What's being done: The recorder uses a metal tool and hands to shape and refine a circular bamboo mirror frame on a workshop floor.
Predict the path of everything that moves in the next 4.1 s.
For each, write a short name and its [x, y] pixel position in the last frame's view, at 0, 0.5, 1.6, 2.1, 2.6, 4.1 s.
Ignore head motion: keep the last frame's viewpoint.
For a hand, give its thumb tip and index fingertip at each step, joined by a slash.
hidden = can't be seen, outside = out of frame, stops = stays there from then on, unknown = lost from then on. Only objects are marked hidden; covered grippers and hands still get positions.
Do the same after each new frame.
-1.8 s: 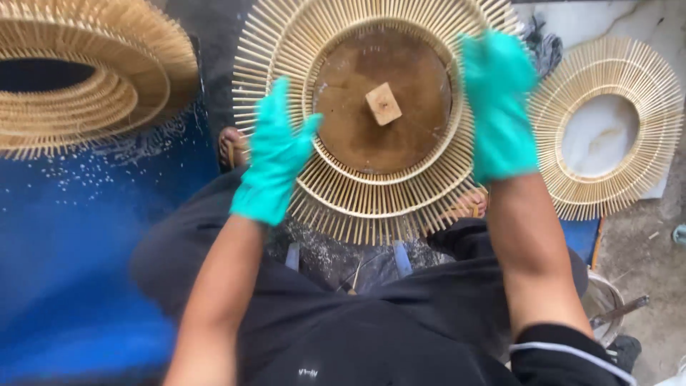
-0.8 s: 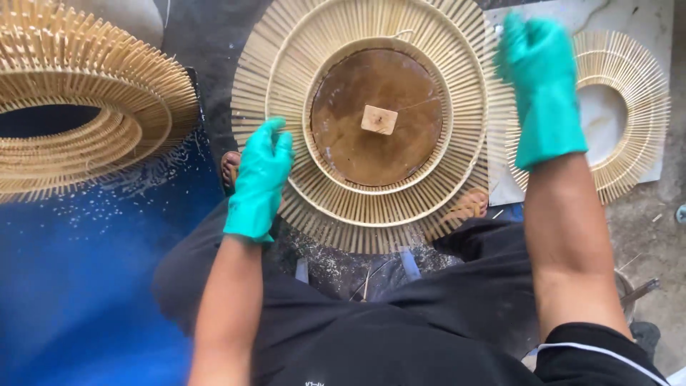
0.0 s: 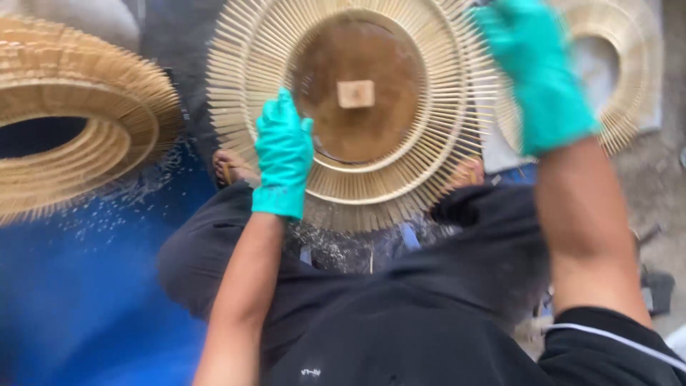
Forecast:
large circular bamboo spoked frame: [354, 91] [364, 102] [356, 129] [353, 139] [356, 134] [358, 103]
long flat metal tool: [643, 238] [603, 279] [661, 334] [511, 262] [496, 257] [597, 221]
round wooden turntable with center block: [355, 93] [359, 100] [368, 111] [369, 123] [368, 118] [359, 96]
left hand: [315, 128]/[285, 92] [367, 162]/[329, 95] [391, 150]/[329, 97] [372, 154]/[338, 109] [377, 154]/[334, 101] [376, 152]/[334, 83]
right hand: [489, 21]/[487, 13] [601, 256]/[617, 269] [552, 237]/[551, 226] [449, 213]/[441, 201] [440, 216]/[435, 206] [575, 218]/[582, 186]

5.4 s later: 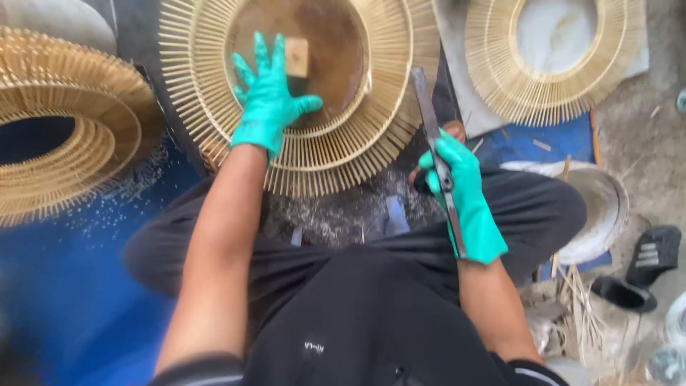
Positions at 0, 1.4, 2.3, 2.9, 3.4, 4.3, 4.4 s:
long flat metal tool: [439, 166] [428, 201] [430, 175] [430, 188] [427, 190] [599, 197] [573, 200]
left hand: [320, 109]/[280, 36] [326, 99]/[274, 32] [314, 102]/[273, 38] [321, 97]/[272, 37] [321, 104]/[269, 48] [284, 94]/[282, 28] [314, 100]/[280, 37]
right hand: [443, 144]/[431, 135] [430, 174]/[418, 166] [437, 153]/[427, 143] [438, 160]/[425, 157] [430, 167]/[417, 165] [575, 179]/[555, 156] [522, 151]/[509, 139]

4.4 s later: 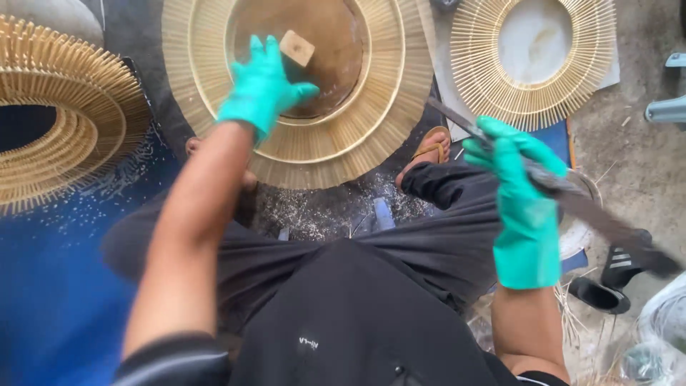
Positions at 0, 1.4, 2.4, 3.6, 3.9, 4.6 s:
large circular bamboo spoked frame: [298, 60] [303, 67] [301, 69] [292, 74] [294, 78] [291, 69]
long flat metal tool: [552, 184] [452, 187] [449, 190] [453, 184] [444, 181] [446, 182]
right hand: [505, 138]/[492, 128] [396, 155]/[393, 145] [402, 156]/[397, 144] [399, 151]/[397, 145] stops

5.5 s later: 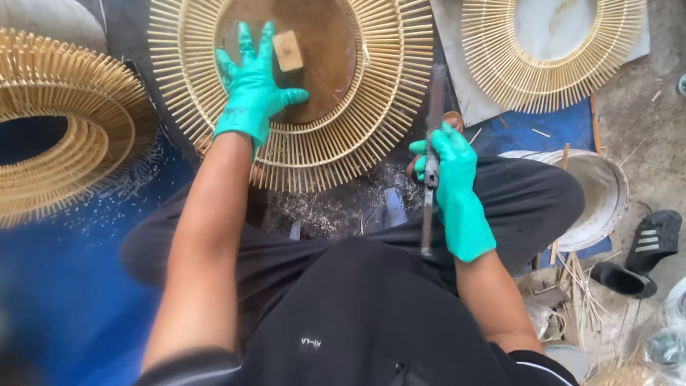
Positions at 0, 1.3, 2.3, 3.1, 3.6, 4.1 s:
long flat metal tool: [432, 166] [424, 195] [419, 167] [423, 168] [423, 163] [457, 203]
left hand: [305, 103]/[267, 29] [315, 94]/[263, 34] [306, 91]/[268, 27] [306, 87]/[265, 22] [314, 90]/[266, 27] [310, 96]/[264, 38]
right hand: [438, 134]/[433, 127] [420, 163]/[409, 158] [425, 138]/[420, 129] [428, 141]/[426, 129] [427, 136]/[423, 131] [498, 145]/[487, 135]

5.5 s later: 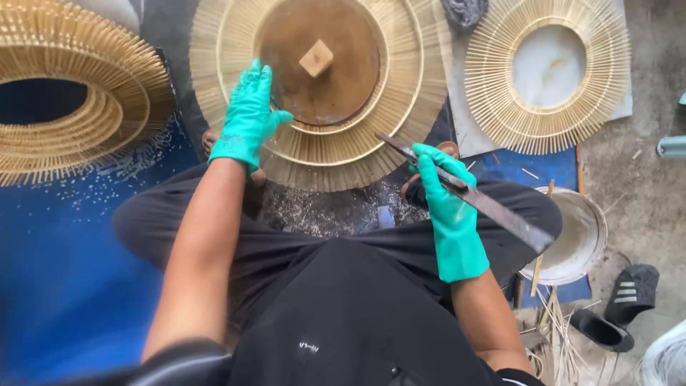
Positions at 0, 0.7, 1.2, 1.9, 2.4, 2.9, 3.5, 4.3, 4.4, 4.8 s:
large circular bamboo spoked frame: [319, 64] [317, 79] [315, 68] [316, 62] [315, 61] [323, 64] [323, 73] [323, 80] [322, 82] [328, 81]
long flat metal tool: [465, 191] [455, 197] [456, 186] [451, 169] [512, 203] [557, 227] [560, 217] hidden hidden hidden
round wooden turntable with center block: [317, 59] [316, 72] [314, 61] [314, 59] [314, 58] [325, 61] [324, 72] [325, 85] [325, 88] [332, 88]
left hand: [287, 117]/[264, 66] [284, 126]/[262, 84] [294, 120]/[262, 76] [300, 128]/[261, 78] [281, 121]/[253, 86] [244, 111]/[236, 99] [245, 99]/[245, 97] [276, 1]/[261, 0] [278, 2]/[261, 2] outside
right hand: [423, 156]/[423, 145] [412, 166]/[410, 156] [412, 152]/[411, 145] [462, 140]/[444, 138] [485, 158]/[478, 157] [558, 224]/[575, 207] [549, 221]/[568, 220] outside outside outside

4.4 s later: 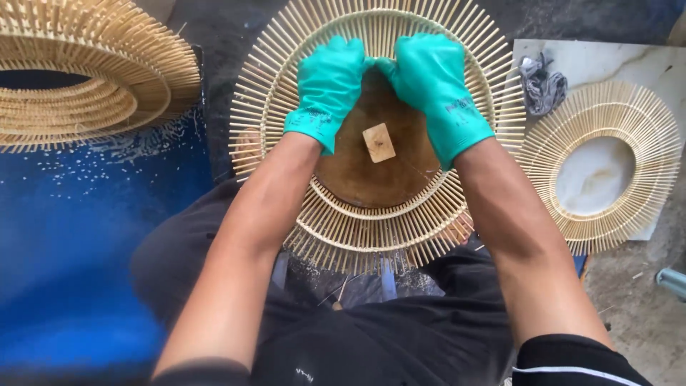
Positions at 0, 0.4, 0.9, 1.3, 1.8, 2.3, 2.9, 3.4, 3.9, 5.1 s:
large circular bamboo spoked frame: [377, 133] [383, 133] [388, 138] [385, 136] [385, 133] [387, 139] [387, 146] [585, 76] [443, 135] [384, 127]
round wooden turntable with center block: [378, 140] [384, 141] [390, 140] [388, 137] [385, 133] [394, 139] stops
left hand: [370, 64]/[351, 59] [370, 54]/[360, 54] [228, 113]/[221, 97] [242, 144]/[237, 127] [231, 152]/[229, 147] [215, 148]/[232, 143] [232, 172]/[250, 165] [226, 179]/[250, 143] [150, 180]/[207, 139] [356, 169]/[377, 77]
right hand: [381, 61]/[406, 60] [388, 55]/[410, 58] [567, 144]/[573, 141] [612, 192]/[610, 191] [637, 195]/[641, 193] [563, 210]/[565, 202] [351, 287]/[337, 269] outside [673, 303]/[630, 279] [508, 153]/[543, 146]

